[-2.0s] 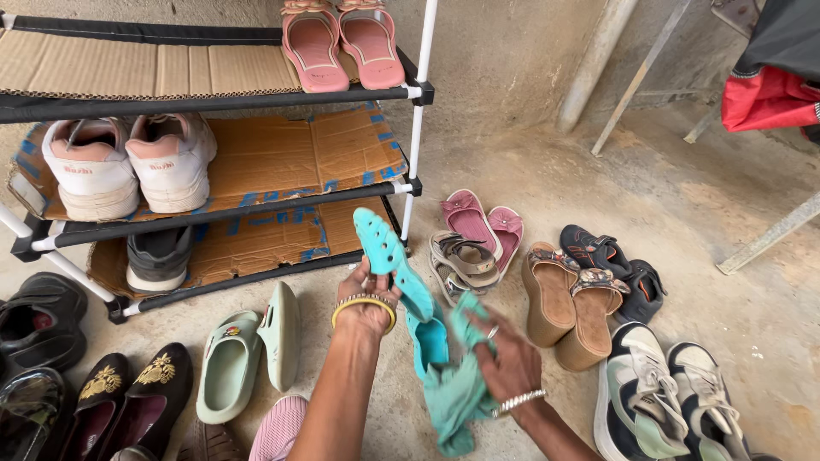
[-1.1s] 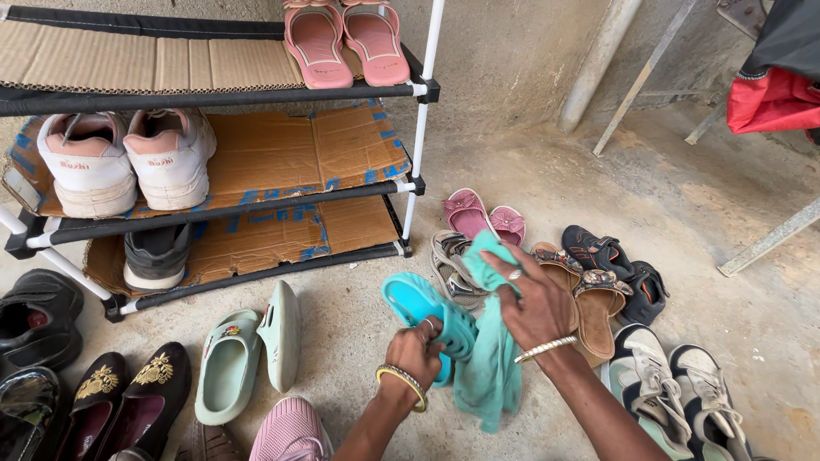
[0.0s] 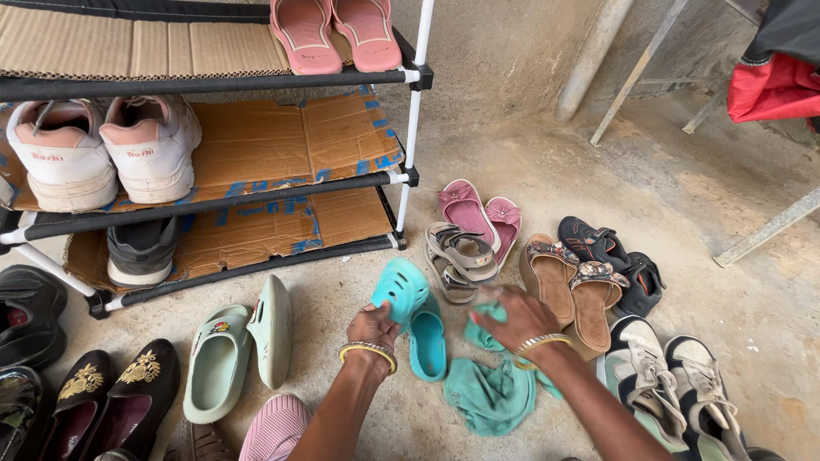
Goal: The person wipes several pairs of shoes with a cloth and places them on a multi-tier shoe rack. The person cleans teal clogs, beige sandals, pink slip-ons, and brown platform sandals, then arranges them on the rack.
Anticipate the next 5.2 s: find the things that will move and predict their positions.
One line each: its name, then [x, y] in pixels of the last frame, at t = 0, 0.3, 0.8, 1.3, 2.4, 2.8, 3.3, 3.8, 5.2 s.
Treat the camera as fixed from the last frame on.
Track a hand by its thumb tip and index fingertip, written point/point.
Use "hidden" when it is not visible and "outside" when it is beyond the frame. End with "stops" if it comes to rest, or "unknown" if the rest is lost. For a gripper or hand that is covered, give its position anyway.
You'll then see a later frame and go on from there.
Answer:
teal clog: [397, 298] [388, 297] [387, 287] [375, 302] [376, 309] [378, 314] [379, 317] [378, 310] [437, 300]
teal clog: [427, 341] [427, 341] [427, 341] [427, 341] [427, 341] [416, 322] [418, 285] [433, 283] [499, 319]
green cloth: [493, 382] [502, 360] stops
left hand: [386, 304]/[377, 304] [377, 301]/[369, 299] [354, 314]/[353, 309] [341, 312]/[341, 310] [376, 303]/[372, 307] [381, 304]/[377, 309] [381, 305]/[385, 312] [376, 297]/[381, 302] [421, 289]/[423, 302]
right hand: [472, 319]/[480, 285] [393, 268]/[434, 268] [390, 295]/[419, 262] [372, 328]/[390, 273] [418, 268]/[431, 278] [428, 301]/[432, 314] [448, 290]/[449, 292] [451, 311]/[454, 300] [520, 341]/[518, 338]

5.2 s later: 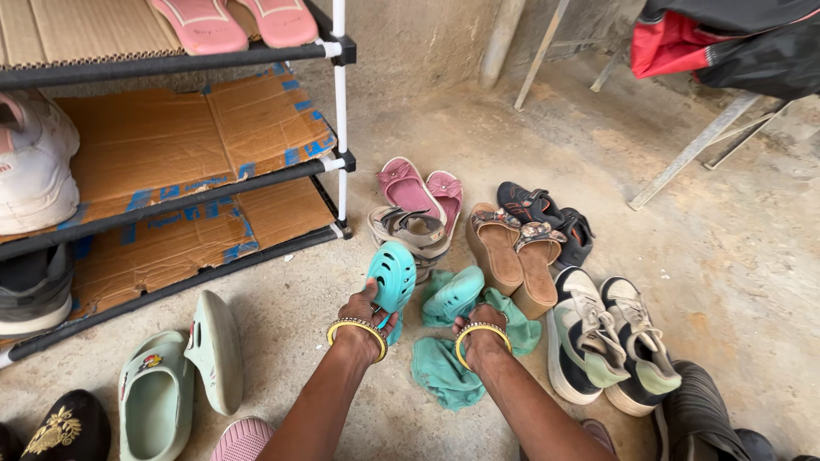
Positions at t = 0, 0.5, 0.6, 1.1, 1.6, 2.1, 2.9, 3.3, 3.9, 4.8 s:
teal clog: [389, 287] [411, 235] [412, 225] [393, 146] [327, 46] outside outside outside outside outside
teal clog: [454, 297] [467, 224] [470, 213] [500, 112] outside hidden outside outside outside outside
left hand: [372, 278]/[376, 291] [404, 233]/[402, 240] [407, 227]/[406, 231] [379, 153]/[377, 161] [326, 69]/[335, 96] outside outside outside outside outside
right hand: [475, 312]/[473, 309] [479, 249]/[488, 233] [475, 244]/[487, 218] [439, 180]/[458, 141] [342, 98]/[375, 42] outside outside outside outside outside

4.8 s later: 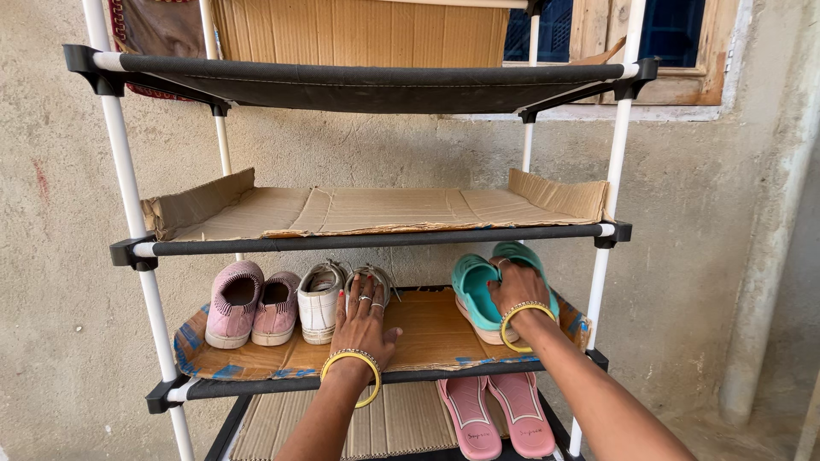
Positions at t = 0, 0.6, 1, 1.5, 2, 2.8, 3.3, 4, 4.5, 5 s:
teal clog: [524, 274] [521, 279] [523, 278] [505, 271] [518, 268] [532, 272] [545, 278] [545, 278] hidden hidden
left hand: [400, 330]/[376, 282] [399, 331]/[377, 284] [397, 326]/[371, 277] [390, 318]/[371, 275] [388, 319]/[368, 282] [388, 316]/[369, 281] [399, 323]/[397, 293] outside outside outside
right hand: [492, 283]/[493, 261] [494, 285]/[490, 266] [484, 288]/[496, 251] [484, 287]/[512, 258] [505, 291]/[515, 301] [499, 298]/[524, 278] [487, 314]/[496, 295] outside outside outside

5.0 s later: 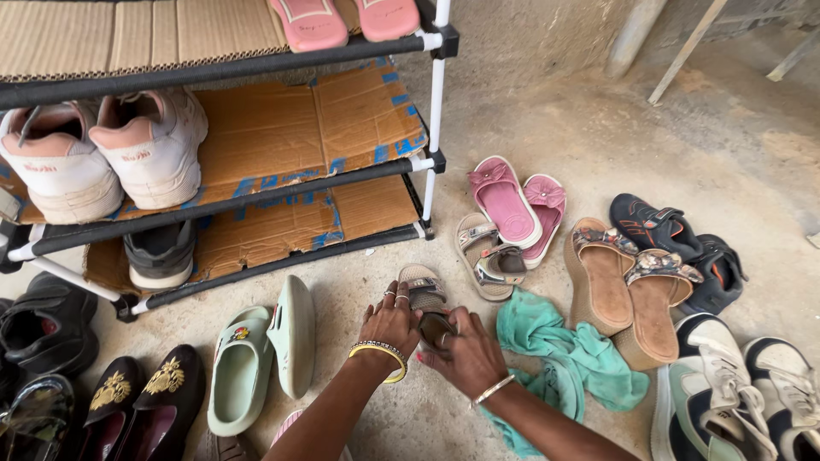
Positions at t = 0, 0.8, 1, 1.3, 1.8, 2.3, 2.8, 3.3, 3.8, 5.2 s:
green cloth: [564, 365] [564, 365] [564, 365] [564, 365] [564, 365] [543, 390] [471, 352] [494, 370] [488, 361] [499, 351]
beige strapped sandal: [427, 305] [428, 316] [426, 313] [423, 307] [430, 341] [434, 362] stops
beige strapped sandal: [486, 257] [448, 264] [373, 290] [365, 336] [379, 359] [377, 362] [377, 357] stops
left hand: [417, 315]/[401, 285] [397, 312]/[387, 292] [346, 283]/[338, 273] [390, 358]/[364, 337] [395, 372]/[383, 352] [432, 366]/[391, 326] [431, 370]/[396, 326] [431, 375]/[401, 312] [431, 381]/[408, 312] [434, 379]/[402, 334]
right hand: [423, 362]/[433, 345] [457, 280]/[468, 264] [398, 330]/[400, 311] [399, 362]/[410, 347] [442, 391]/[439, 372] [540, 360]/[541, 313] [437, 327]/[416, 297] [480, 316]/[482, 305] [429, 344]/[416, 336] [467, 315]/[457, 306]

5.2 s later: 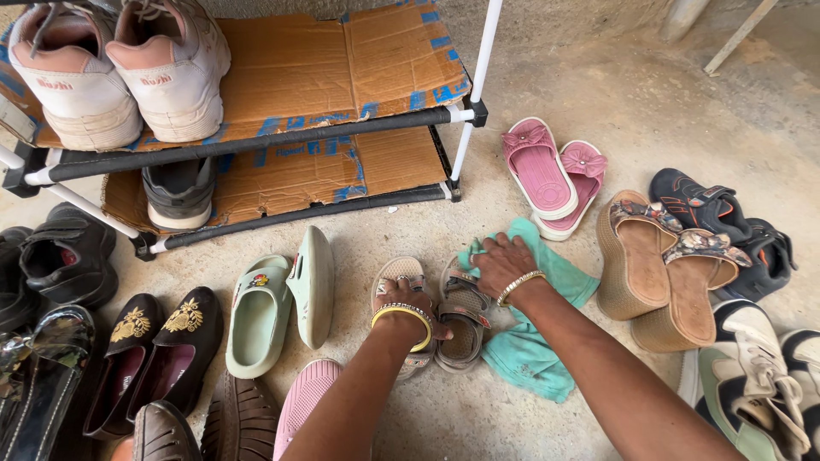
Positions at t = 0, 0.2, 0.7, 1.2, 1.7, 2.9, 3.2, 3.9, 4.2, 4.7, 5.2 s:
green cloth: [529, 314] [536, 318] [523, 334] [526, 348] [519, 323] [530, 332] [524, 325] [533, 324] [537, 337] stops
beige strapped sandal: [461, 315] [461, 315] [461, 315] [469, 333] [454, 293] [450, 274] [449, 272] [451, 276] [452, 282] [447, 278] [467, 291]
left hand: [452, 339]/[421, 292] [453, 336]/[420, 297] [447, 333]/[419, 302] [452, 328]/[418, 303] [435, 340]/[418, 279] [454, 308]/[443, 298] [454, 299]/[443, 294] [451, 300]/[445, 296] [452, 305]/[439, 293] [446, 329]/[443, 309] [410, 299]/[411, 288]
right hand: [489, 280]/[479, 270] [502, 271]/[505, 262] [474, 308]/[461, 300] [494, 310]/[495, 300] [463, 302]/[457, 278] [462, 355]/[463, 318] [501, 359]/[475, 332] [499, 357]/[470, 316] [542, 341]/[527, 322] [456, 284]/[443, 242] [465, 280]/[476, 256]

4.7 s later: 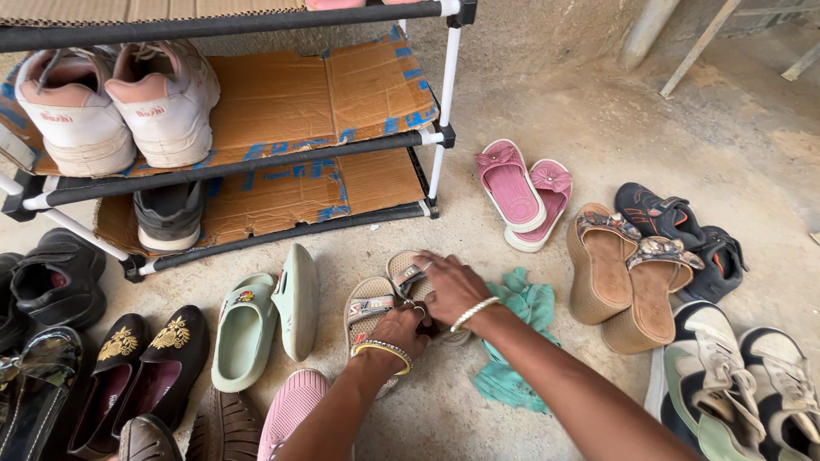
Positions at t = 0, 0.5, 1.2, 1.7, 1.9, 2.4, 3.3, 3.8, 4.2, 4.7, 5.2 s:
green cloth: [519, 339] [519, 339] [519, 339] [519, 339] [519, 339] [506, 342] [495, 333] [500, 326] [496, 330] [498, 330] [505, 344]
beige strapped sandal: [423, 289] [443, 302] [446, 231] [453, 225] [446, 244] [460, 251] stops
beige strapped sandal: [373, 327] [374, 337] [376, 335] [375, 335] [377, 338] [390, 285] [381, 283] [382, 281] [383, 281] [381, 282] [402, 293]
left hand: [427, 341]/[424, 322] [389, 313]/[391, 302] [369, 303]/[362, 280] [370, 321]/[365, 291] [372, 320]/[365, 295] [386, 285]/[360, 271] [425, 311]/[399, 293] [413, 305]/[401, 297] [399, 315]/[390, 308] [398, 316]/[389, 308] [384, 331]/[401, 315]
right hand: [434, 297]/[420, 257] [442, 292]/[452, 269] [461, 256]/[457, 250] [465, 222]/[478, 208] [457, 236]/[470, 217] [459, 327]/[463, 300] [450, 297]/[450, 282] [425, 335]/[418, 309] [447, 342]/[417, 332] [439, 344]/[410, 325] [472, 289]/[459, 274]

